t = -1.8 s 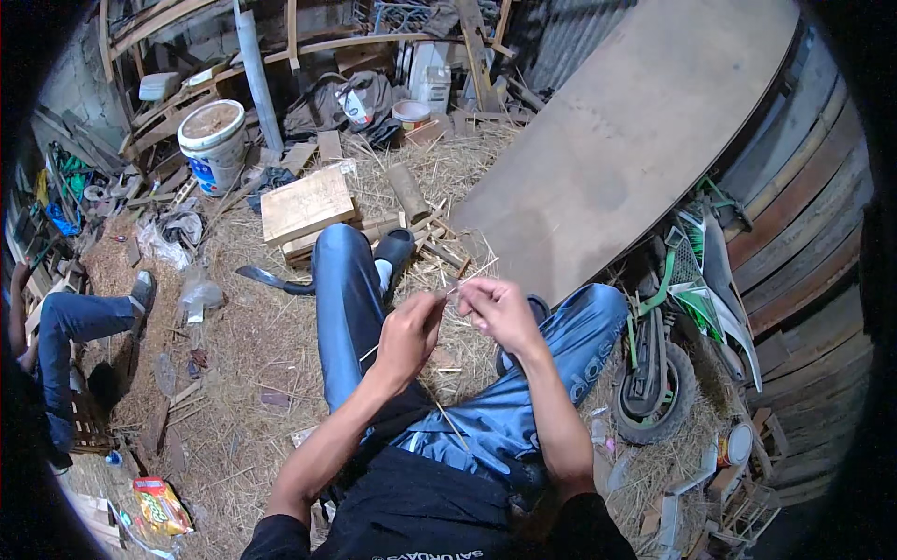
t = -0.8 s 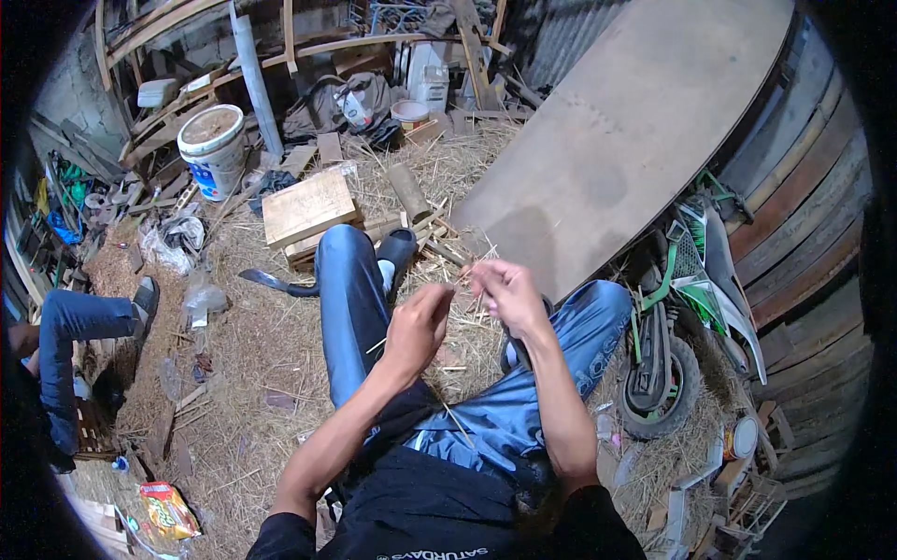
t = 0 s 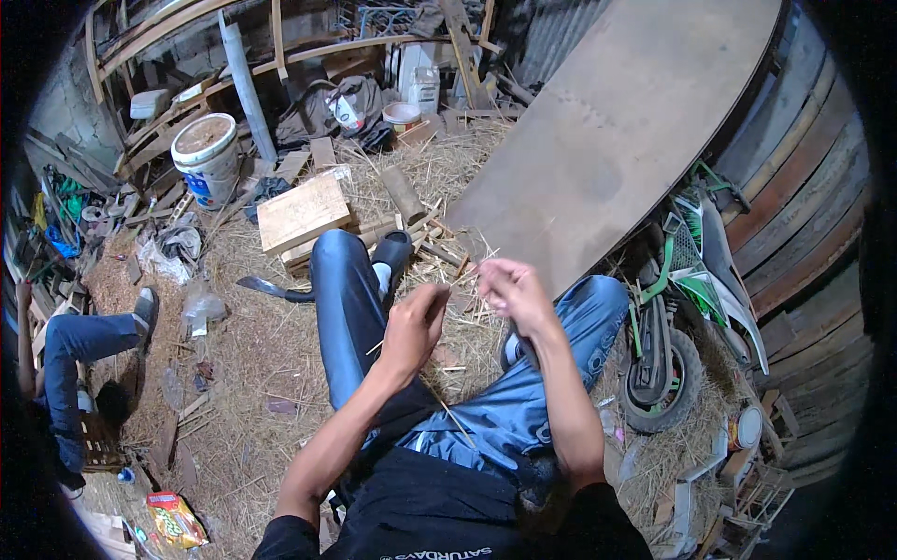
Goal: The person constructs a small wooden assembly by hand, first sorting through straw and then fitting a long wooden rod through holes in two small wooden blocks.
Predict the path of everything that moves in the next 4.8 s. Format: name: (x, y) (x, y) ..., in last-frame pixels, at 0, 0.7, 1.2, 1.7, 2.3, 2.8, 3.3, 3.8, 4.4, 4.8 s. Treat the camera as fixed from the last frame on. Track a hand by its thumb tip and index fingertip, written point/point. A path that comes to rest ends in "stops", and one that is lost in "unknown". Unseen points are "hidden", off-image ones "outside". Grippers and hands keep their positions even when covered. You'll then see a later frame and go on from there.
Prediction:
dark-handled knife: (507, 304) (535, 299) (510, 301) (502, 312) (513, 305) (495, 310) (500, 309) (492, 308) (510, 303) (511, 298)
left hand: (445, 304)/(445, 294) (450, 308)/(446, 305) (459, 303)/(454, 302) (452, 303)/(447, 301) (449, 301)/(447, 302) (449, 298)/(445, 297) (451, 301)/(451, 303) (453, 296)/(451, 304) (450, 302)/(449, 309) (452, 303)/(452, 312)
right hand: (489, 266)/(477, 267) (528, 246)/(516, 247) (497, 262)/(486, 267) (477, 278)/(468, 284) (488, 268)/(478, 271) (478, 275)/(468, 280) (484, 275)/(473, 276) (468, 282)/(461, 287) (485, 270)/(475, 275) (501, 257)/(490, 263)

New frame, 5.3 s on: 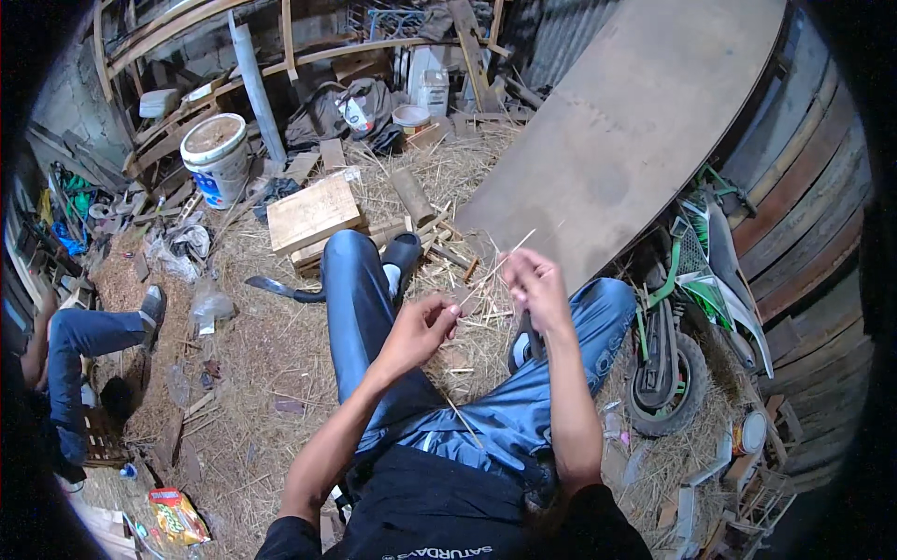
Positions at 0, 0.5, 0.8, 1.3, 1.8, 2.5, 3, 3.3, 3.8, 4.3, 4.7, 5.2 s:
thin bamboo stick: (474, 290) (482, 279) (482, 279) (486, 276) (469, 282) (479, 269) (470, 292) (467, 292) (464, 295) (456, 298) (462, 298) (474, 287)
dark-handled knife: (521, 298) (516, 305) (511, 309) (523, 296) (560, 287) (522, 280) (521, 296) (526, 287) (524, 288) (515, 288) (519, 289) (529, 292)
left hand: (456, 310)/(459, 317) (452, 317)/(446, 318) (445, 324)/(448, 312) (447, 316)/(443, 311) (422, 317)/(418, 315) (447, 315)/(450, 320) (467, 297)/(469, 299) (465, 296)/(464, 295) (455, 306)/(454, 304) (446, 310)/(445, 304) (455, 310)/(452, 306) (465, 306)/(462, 301)
right hand: (512, 259)/(498, 259) (498, 271)/(487, 274) (500, 271)/(490, 276) (512, 257)/(501, 259) (550, 235)/(542, 235) (535, 235)/(523, 231) (502, 249)/(491, 250) (505, 251)/(496, 256) (503, 251)/(499, 257) (493, 255)/(486, 261) (495, 256)/(492, 263) (520, 239)/(515, 243)

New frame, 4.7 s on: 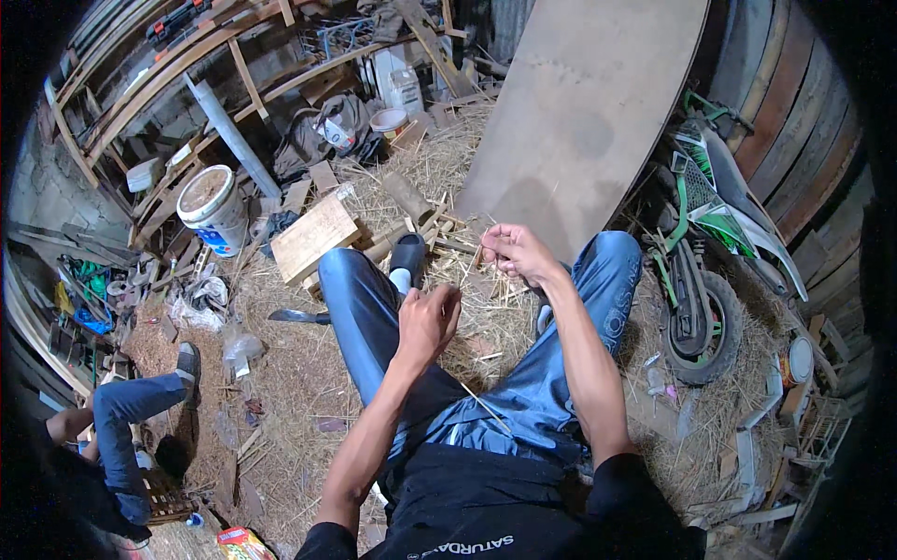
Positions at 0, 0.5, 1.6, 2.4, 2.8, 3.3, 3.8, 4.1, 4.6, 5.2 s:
thin bamboo stick: (461, 287) (470, 274) (447, 281) (420, 252) (449, 258) (462, 234) (481, 244) (479, 244) (486, 247) (472, 236)
dark-handled knife: (519, 265) (531, 265) (529, 260) (507, 245) (510, 240) (480, 282) (475, 287) (472, 286) (500, 258) (475, 281)
left hand: (457, 301)/(453, 296) (465, 294)/(461, 289) (450, 288)/(445, 285) (399, 260)/(401, 261) (442, 291)/(443, 292) (451, 291)/(448, 288) (453, 298)/(447, 295) (450, 298)/(444, 296) (453, 303)/(448, 299) (456, 296)/(450, 297)
right hand: (486, 237)/(486, 245) (509, 215)/(505, 219) (503, 220)/(500, 226) (487, 241)/(488, 233) (499, 225)/(497, 189) (457, 271)/(460, 266) (458, 273)/(467, 286) (454, 275)/(462, 283) (473, 252)/(480, 264) (455, 266)/(463, 278)

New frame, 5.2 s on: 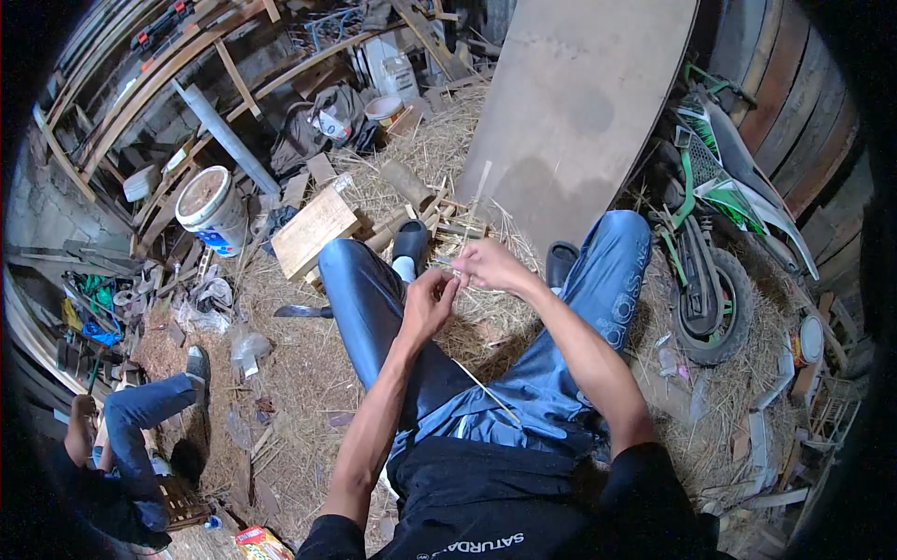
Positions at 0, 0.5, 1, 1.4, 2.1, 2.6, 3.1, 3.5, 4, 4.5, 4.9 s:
thin bamboo stick: (471, 221) (477, 228) (477, 219) (494, 230) (490, 229) (481, 226) (484, 226) (484, 228) (482, 226) (482, 237) (478, 236)
dark-handled knife: (476, 267) (486, 261) (488, 274) (504, 278) (516, 264) (515, 258) (525, 254) (523, 251) stops
left hand: (458, 283)/(452, 285) (456, 289)/(449, 291) (462, 285)/(459, 283) (474, 289)/(473, 289) (463, 286)/(459, 288) (452, 287)/(449, 287) (451, 288)/(446, 284) (451, 292)/(448, 289) (449, 292)/(445, 289) (443, 295)/(439, 296) (441, 295)/(436, 295)
right hand: (455, 253)/(464, 265) (466, 243)/(472, 252) (470, 256)/(473, 262) (480, 261)/(486, 263) (482, 248)/(484, 252) (486, 232)/(486, 234) (490, 224)/(490, 227) (488, 225)/(487, 231) (490, 220)/(490, 225) stops

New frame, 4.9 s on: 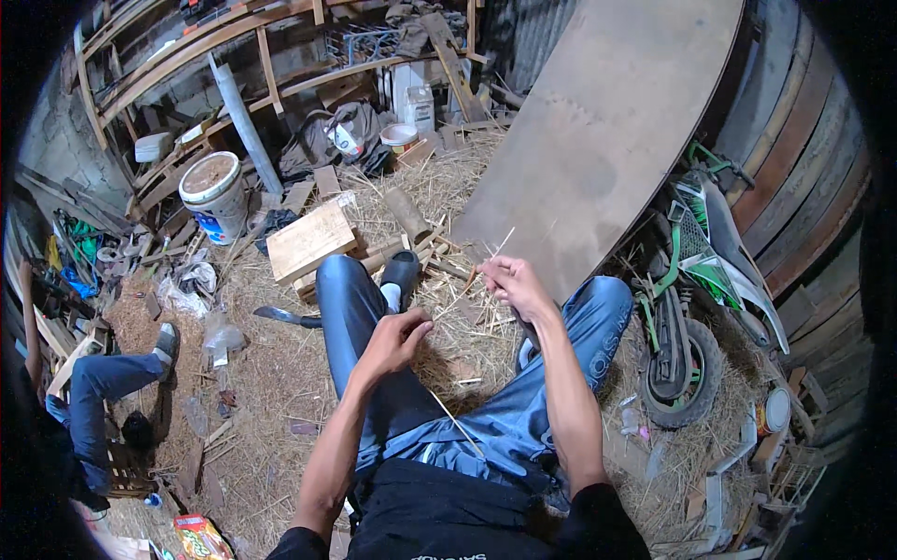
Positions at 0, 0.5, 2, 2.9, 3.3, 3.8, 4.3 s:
thin bamboo stick: (474, 277) (471, 282) (488, 271) (485, 261) stops
left hand: (430, 325)/(424, 325) (423, 327)/(418, 325) (448, 319)/(442, 324) (438, 321)/(436, 319) (435, 323)/(435, 320) (439, 320)/(437, 318) (445, 315)/(440, 313)
right hand: (492, 261)/(486, 268) (507, 249)/(499, 257) (499, 255)/(491, 258) (471, 271)/(464, 283) (472, 272)/(466, 279) (486, 252)/(479, 261) (480, 261)/(472, 268)

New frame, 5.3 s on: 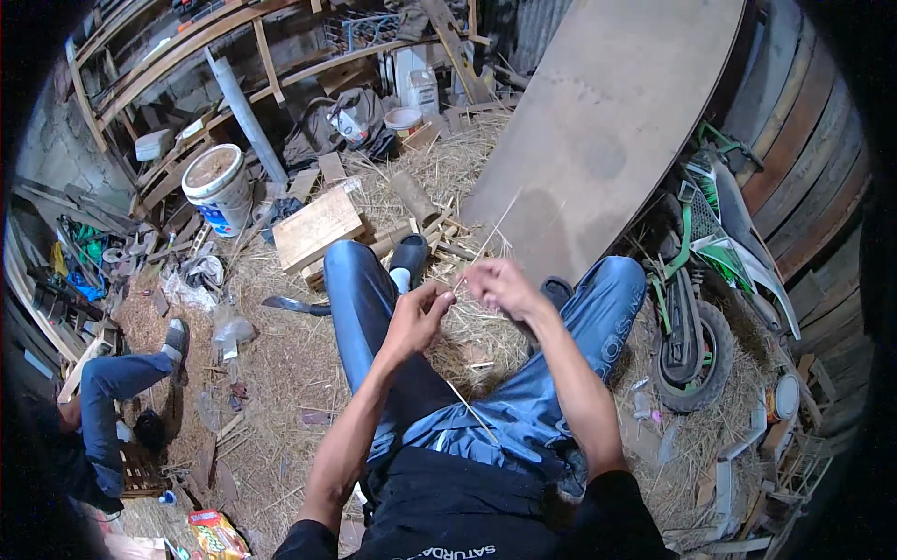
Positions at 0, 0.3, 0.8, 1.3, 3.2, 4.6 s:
thin bamboo stick: (488, 241) (483, 239) (487, 256) (487, 266) (472, 275) (463, 277)
dark-handled knife: (500, 295) (499, 299) (525, 274) (536, 267) (511, 274) (516, 277)
left hand: (451, 298)/(447, 305) (453, 303)/(449, 310) (446, 309)/(441, 311) (442, 317)/(437, 318) (456, 297)/(453, 297) (449, 295)/(445, 297)
right hand: (473, 269)/(464, 276) (473, 267)/(466, 277) (497, 236)/(489, 246) (519, 225)/(510, 236) (498, 236)/(488, 245) (490, 246)/(480, 255)

